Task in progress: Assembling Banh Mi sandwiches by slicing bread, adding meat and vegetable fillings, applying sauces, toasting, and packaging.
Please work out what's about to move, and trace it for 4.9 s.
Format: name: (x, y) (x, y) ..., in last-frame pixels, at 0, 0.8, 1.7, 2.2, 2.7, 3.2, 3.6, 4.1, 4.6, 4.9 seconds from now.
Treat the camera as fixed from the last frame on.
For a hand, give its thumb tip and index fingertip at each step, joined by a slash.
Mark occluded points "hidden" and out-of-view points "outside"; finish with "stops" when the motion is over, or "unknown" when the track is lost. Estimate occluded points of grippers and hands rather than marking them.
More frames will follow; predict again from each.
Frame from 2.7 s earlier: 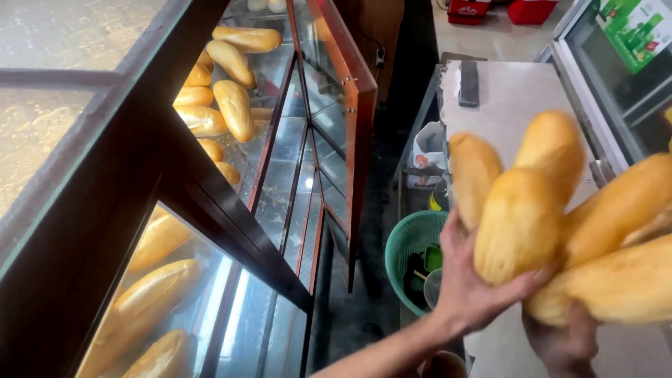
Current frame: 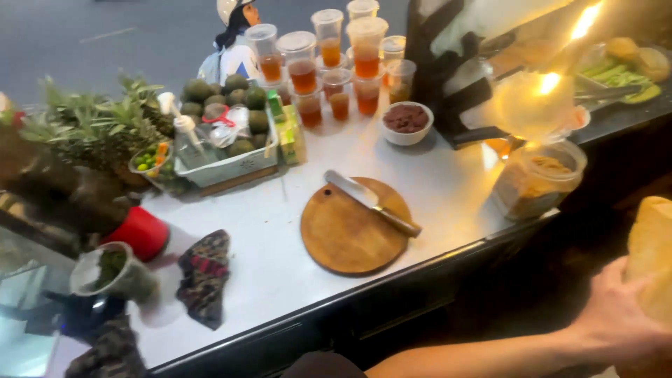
bunch of baguettes: (653, 257) outside (584, 27) (566, 44) (572, 34) (575, 38) (575, 38) hidden hidden hidden
left hand: outside/(667, 287) outside/(668, 81) (599, 20)/(571, 40) (557, 44)/(534, 57) (596, 42)/(575, 41) (634, 25)/(633, 25) outside outside outside outside
right hand: outside outside (604, 33)/(604, 33) (602, 47)/(596, 50) (581, 30)/(584, 25) (627, 45)/(619, 45) outside outside outside outside

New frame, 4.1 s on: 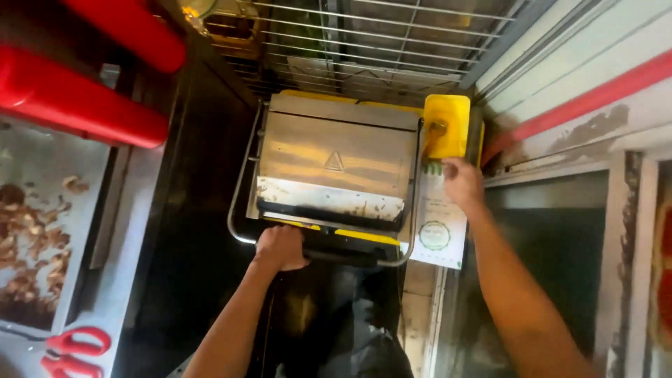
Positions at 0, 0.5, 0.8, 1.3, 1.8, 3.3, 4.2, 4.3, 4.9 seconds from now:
steel sandwich press lid: (334, 168) (338, 161) (339, 162) (342, 162) (338, 158) (354, 96) (337, 164) stops
orange basting brush: (434, 136) (466, 120) (470, 130) (464, 131) (495, 160) (281, 195) (430, 126) (430, 126) hidden
white and green paper sandwich bag: (439, 218) (439, 218) (439, 218) (439, 218) (439, 218) (439, 218) (439, 218) (439, 218) (345, 277)
left hand: (309, 263)/(297, 248) (298, 252)/(299, 249) (307, 256)/(305, 247) (311, 257)/(312, 244) (291, 254)/(281, 242) (297, 101)/(280, 78) (283, 253)/(284, 241) (285, 255)/(284, 242) (399, 278)/(381, 220)
right hand: (446, 166)/(443, 162) (457, 119)/(459, 123) (466, 128)/(468, 136) (458, 124)/(460, 136) (517, 172)/(515, 183) (283, 198)/(269, 183) (445, 181)/(456, 175) (450, 208)/(463, 203) unknown

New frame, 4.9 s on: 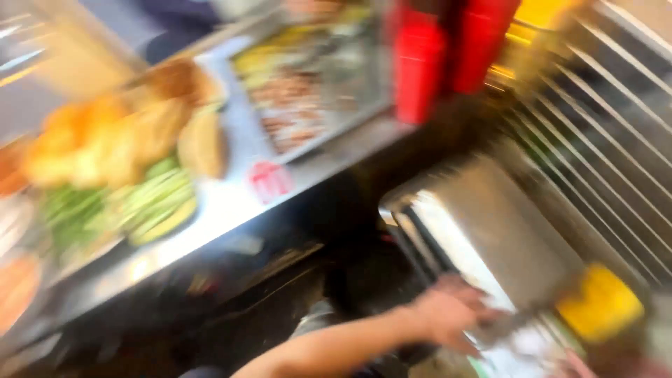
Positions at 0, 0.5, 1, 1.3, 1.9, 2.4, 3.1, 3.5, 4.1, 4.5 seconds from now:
white and green paper sandwich bag: (432, 314) (306, 253) (105, 304) (99, 325) (306, 266) (395, 263) stops
metal tongs: hidden (3, 280) (6, 274) (58, 245) (294, 221) (418, 345) (388, 330) (387, 318) (385, 314) (384, 313)
left hand: (476, 355)/(503, 307) (249, 237)/(278, 253) (85, 321)/(94, 329) (77, 344)/(92, 336) (285, 263)/(287, 260) (385, 252)/(387, 246) stops

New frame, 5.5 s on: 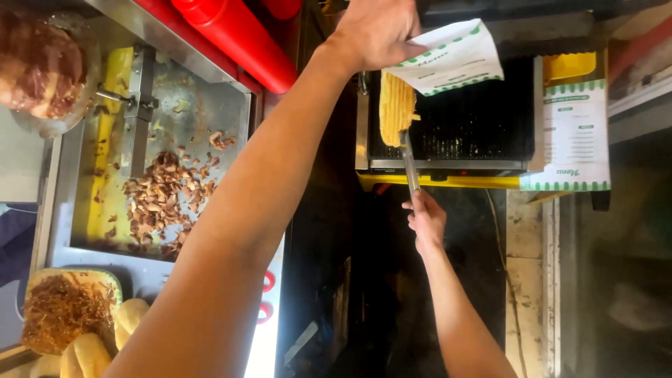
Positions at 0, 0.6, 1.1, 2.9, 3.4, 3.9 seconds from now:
steel sandwich press lid: (472, 21) (482, 32) (488, 33) (467, 88) (431, 119) (431, 119)
white and green paper sandwich bag: (452, 59) (456, 60) (456, 63) (424, 192) (98, 307) (133, 347)
metal tongs: (411, 170) (414, 175) (410, 180) hidden hidden (207, 365)
left hand: (426, 48)/(388, 48) (431, 53)/(406, 57) (428, 56)/(393, 64) (400, 205)/(394, 203) (122, 374)/outside outside

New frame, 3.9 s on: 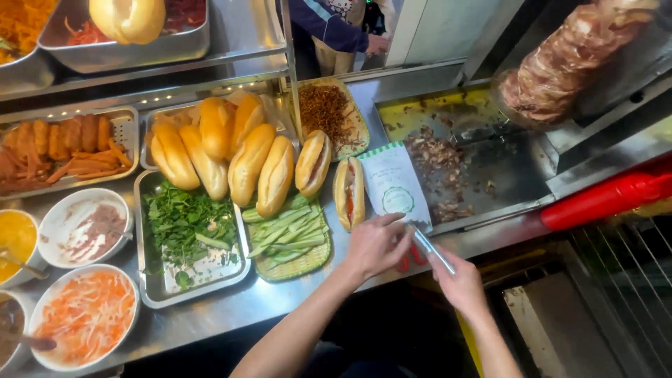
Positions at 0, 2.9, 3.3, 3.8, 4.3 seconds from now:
white and green paper sandwich bag: (395, 187) (411, 196) stops
metal tongs: (433, 250) (460, 198) stops
clear plastic carry bag: hidden hidden (440, 306) (355, 262) (311, 232)
left hand: (413, 232)/(400, 241) (655, 328)/(647, 336) (443, 293)/(433, 281) (350, 226)/(343, 228) (178, 250)/(193, 253)
right hand: (439, 259)/(438, 248) (576, 230)/(564, 219) (458, 258)/(457, 259) (360, 219)/(355, 218) (364, 193)/(360, 187)

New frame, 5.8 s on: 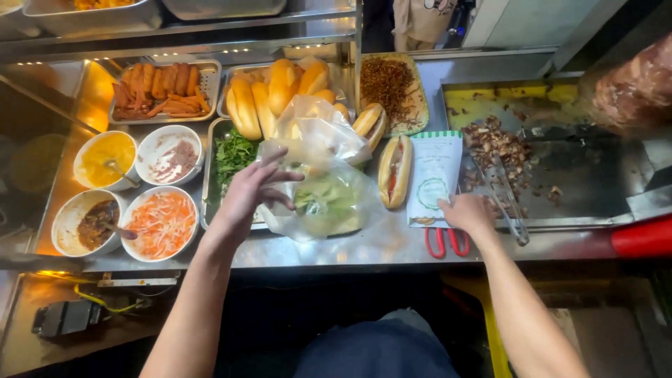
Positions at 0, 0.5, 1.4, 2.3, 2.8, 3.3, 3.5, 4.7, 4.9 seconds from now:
white and green paper sandwich bag: (434, 178) (429, 216) (286, 202) (383, 58) (412, 15) (404, 43) (404, 39) (428, 27) (429, 7)
clear plastic carry bag: (315, 200) (284, 201) (282, 190) (387, 47) (416, 8) (407, 42) (407, 37) (434, 21) outside
left hand: (275, 165)/(285, 151) (264, 167)/(284, 151) (253, 148)/(256, 141) (381, 127)/(380, 123) (363, 170)/(363, 170) (374, 174)/(373, 172) (375, 178)/(374, 177) (383, 184)/(382, 183) (384, 185)/(383, 183)
right hand: (438, 202)/(452, 212) (466, 235)/(443, 227) (367, 212)/(347, 189) unknown

